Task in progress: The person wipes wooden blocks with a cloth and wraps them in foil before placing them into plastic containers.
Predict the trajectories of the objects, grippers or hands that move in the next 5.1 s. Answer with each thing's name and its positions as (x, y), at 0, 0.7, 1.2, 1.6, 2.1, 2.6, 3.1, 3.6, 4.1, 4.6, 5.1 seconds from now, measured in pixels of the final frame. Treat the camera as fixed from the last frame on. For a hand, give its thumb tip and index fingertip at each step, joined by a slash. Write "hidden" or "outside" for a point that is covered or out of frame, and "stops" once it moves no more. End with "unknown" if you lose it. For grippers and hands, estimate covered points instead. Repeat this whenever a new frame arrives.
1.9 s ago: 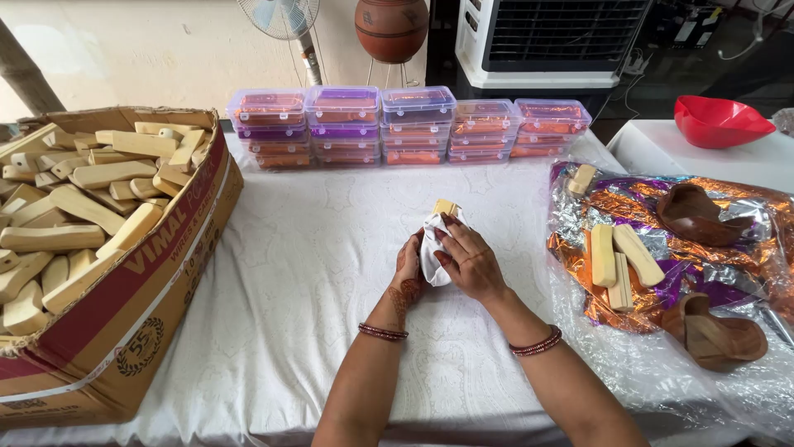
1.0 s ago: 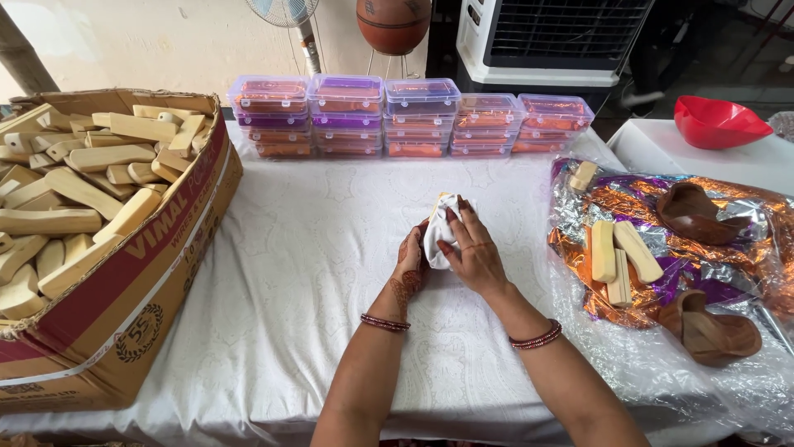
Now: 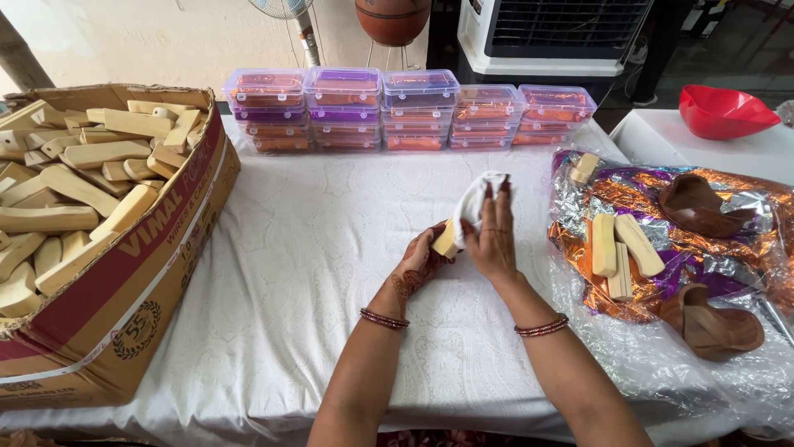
pale wooden block: (448, 237) (455, 233) (454, 237) (454, 240) (439, 230) (427, 253) (408, 219) (436, 241) (447, 242) stops
white cloth: (475, 202) (479, 214) (449, 218) (477, 228) (462, 234) (429, 230) (407, 263) (458, 213) (465, 214) (468, 217) (478, 223)
left hand: (432, 227)/(452, 225) (443, 229)/(454, 221) (419, 223)/(435, 218) (434, 229)/(451, 229) (428, 221)/(409, 209) (417, 225)/(427, 223) (388, 218)/(400, 207) (425, 221)/(437, 222) (460, 251)/(445, 212) (441, 259)/(399, 199) (445, 264)/(414, 202)
right hand: (459, 220)/(488, 184) (481, 210)/(484, 185) (423, 251)/(437, 203) (479, 206)/(470, 209) (467, 215)/(458, 216) (425, 248)/(427, 217) (414, 272)/(406, 266) (463, 219)/(462, 201) (466, 217)/(469, 204) (469, 224)/(471, 208) (481, 232)/(478, 222)

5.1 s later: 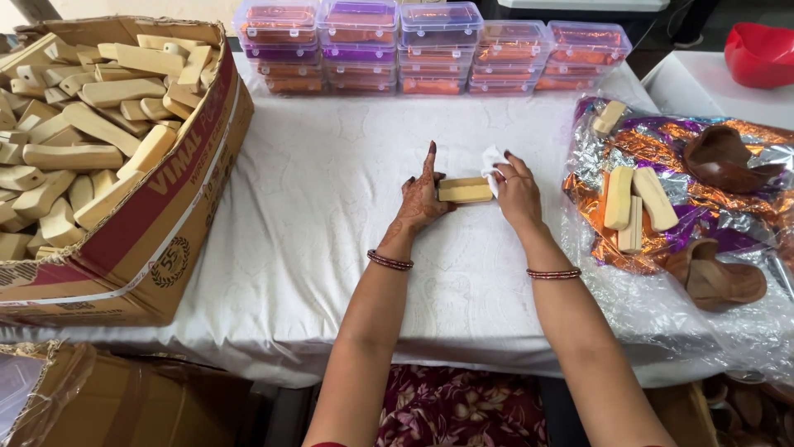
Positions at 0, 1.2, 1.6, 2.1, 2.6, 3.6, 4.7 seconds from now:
pale wooden block: (464, 190) (450, 200) (443, 198) (453, 195) (457, 194) (450, 193) (461, 156)
white cloth: (494, 169) (468, 173) (454, 183) (472, 176) (478, 176) (469, 180) (446, 179)
left hand: (456, 210)/(429, 143) (456, 218)/(435, 156) (454, 216)/(424, 153) (453, 217)/(424, 152) (457, 215)/(433, 150) (455, 211)/(428, 147) (425, 175)/(441, 174)
right hand: (497, 179)/(494, 168) (468, 188)/(473, 167) (447, 193)/(451, 176) (463, 187)/(470, 172) (469, 186)/(474, 171) (460, 189)/(467, 172) (443, 193)/(439, 161)

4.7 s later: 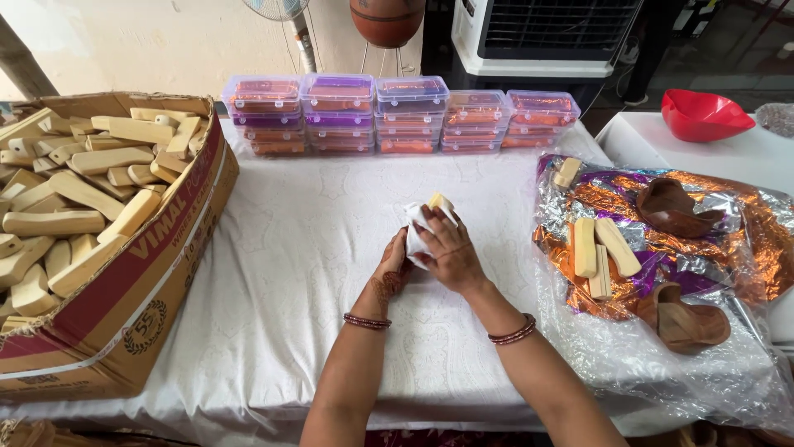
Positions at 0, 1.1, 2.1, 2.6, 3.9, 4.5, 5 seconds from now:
pale wooden block: (435, 209) hidden (426, 239) (423, 242) (431, 236) (419, 246) (411, 251)
white cloth: (422, 232) (430, 250) (446, 224) (440, 221) (457, 220) (429, 232) (422, 233)
left hand: (403, 228)/(418, 226) (437, 274)/(417, 215) (417, 231)/(422, 218) (418, 229)/(419, 218) (442, 247)/(433, 219) (431, 258)/(413, 218) (431, 270)/(402, 213)
right hand: (420, 245)/(415, 217) (432, 244)/(430, 230) (450, 215)/(445, 196) (445, 220)/(443, 202) (448, 220)/(453, 197) (429, 228)/(430, 216) (428, 233)/(428, 215)

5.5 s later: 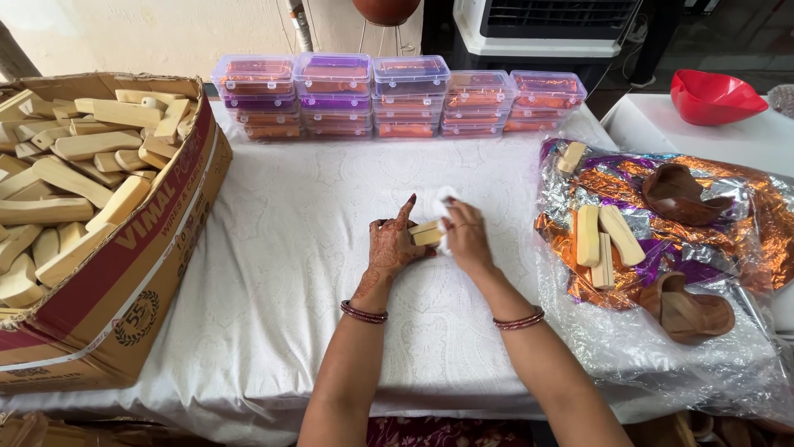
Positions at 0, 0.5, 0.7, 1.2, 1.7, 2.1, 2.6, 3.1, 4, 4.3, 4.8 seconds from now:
pale wooden block: (428, 233) (428, 235) hidden hidden hidden (428, 236) (429, 235) (432, 234) (429, 213) (452, 234) (446, 242)
white cloth: (445, 216) (445, 220) (426, 225) (434, 218) (428, 217) (440, 211) (436, 209) (450, 211) (445, 194) (464, 192) (455, 194)
left hand: (436, 259)/(411, 197) (432, 258)/(406, 195) (427, 248)/(406, 195) (428, 251)/(403, 197) (425, 252)/(402, 195) (435, 254)/(401, 192) (431, 254)/(400, 191) (429, 256)/(398, 192) (422, 219)/(427, 206) (443, 235)/(454, 222) (441, 229)/(452, 222)
right hand: (448, 220)/(450, 203) (448, 222)/(449, 212) (420, 239)/(418, 220) (423, 248)/(419, 226) (419, 242)/(415, 227) (441, 220)/(443, 209) (450, 218)/(440, 214) (458, 223)/(457, 215) (451, 206)/(441, 198) (464, 205)/(465, 191) (450, 217)/(448, 197)

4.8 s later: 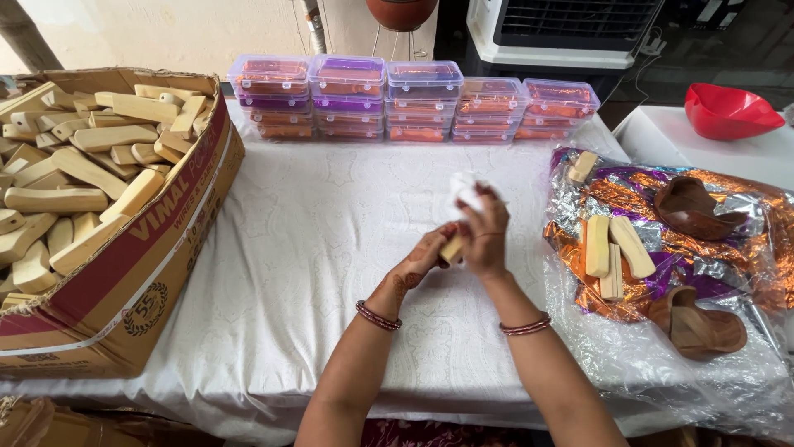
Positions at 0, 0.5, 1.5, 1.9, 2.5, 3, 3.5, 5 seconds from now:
pale wooden block: (454, 245) (441, 241) (472, 224) (450, 223) (443, 234) (435, 213) (438, 220) (444, 224)
white cloth: (465, 196) (450, 203) (478, 233) (483, 214) (484, 233) (448, 204) (469, 201) (489, 216)
left hand: (449, 231)/(461, 225) (436, 220)/(451, 221) (468, 234)/(464, 208) (445, 243)/(442, 215) (447, 251)/(418, 196) (431, 235)/(415, 187) (436, 241)/(423, 207) (619, 363)/(634, 357)
right hand: (459, 220)/(457, 199) (434, 234)/(432, 208) (497, 201)/(481, 209) (469, 234)/(476, 215) (448, 227)/(446, 211) (457, 226)/(455, 206) (474, 218)/(487, 188) (598, 321)/(597, 300)

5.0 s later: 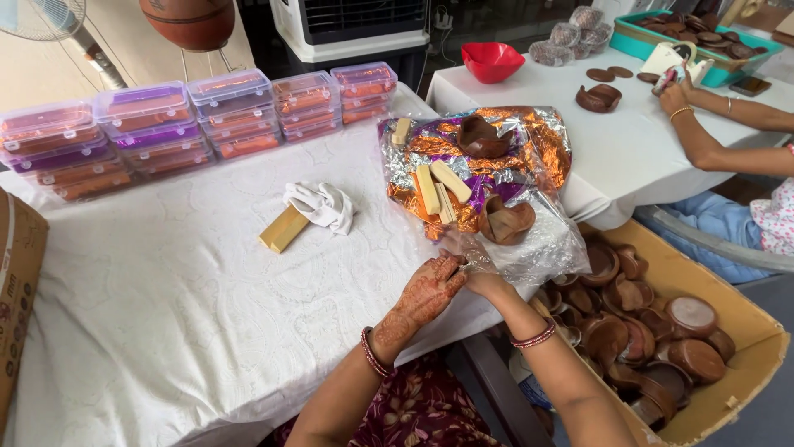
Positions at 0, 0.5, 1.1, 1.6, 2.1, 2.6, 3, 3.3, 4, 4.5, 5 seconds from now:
orange foil sheet: hidden hidden hidden hidden (453, 249) (456, 263) (448, 250) (451, 252) (305, 176) (240, 216) (226, 219)
left hand: (456, 286)/(464, 277) (445, 283)/(455, 266) (447, 271)/(451, 256) (435, 264)/(435, 232) (434, 265)/(445, 239) (446, 277)/(455, 256) (454, 294)/(457, 280) (445, 282)/(449, 268) (310, 213)/(292, 186) (241, 238)/(211, 208) (240, 231)/(209, 207)
right hand: (445, 260)/(440, 244) (455, 236)/(450, 226) (457, 232)/(453, 217) (458, 241)/(452, 223) (467, 268)/(464, 262) (461, 268)/(463, 250) (459, 267)/(460, 251) (468, 259)/(471, 260) (479, 278)/(473, 268) (368, 270)/(370, 241) (299, 243)/(277, 216)

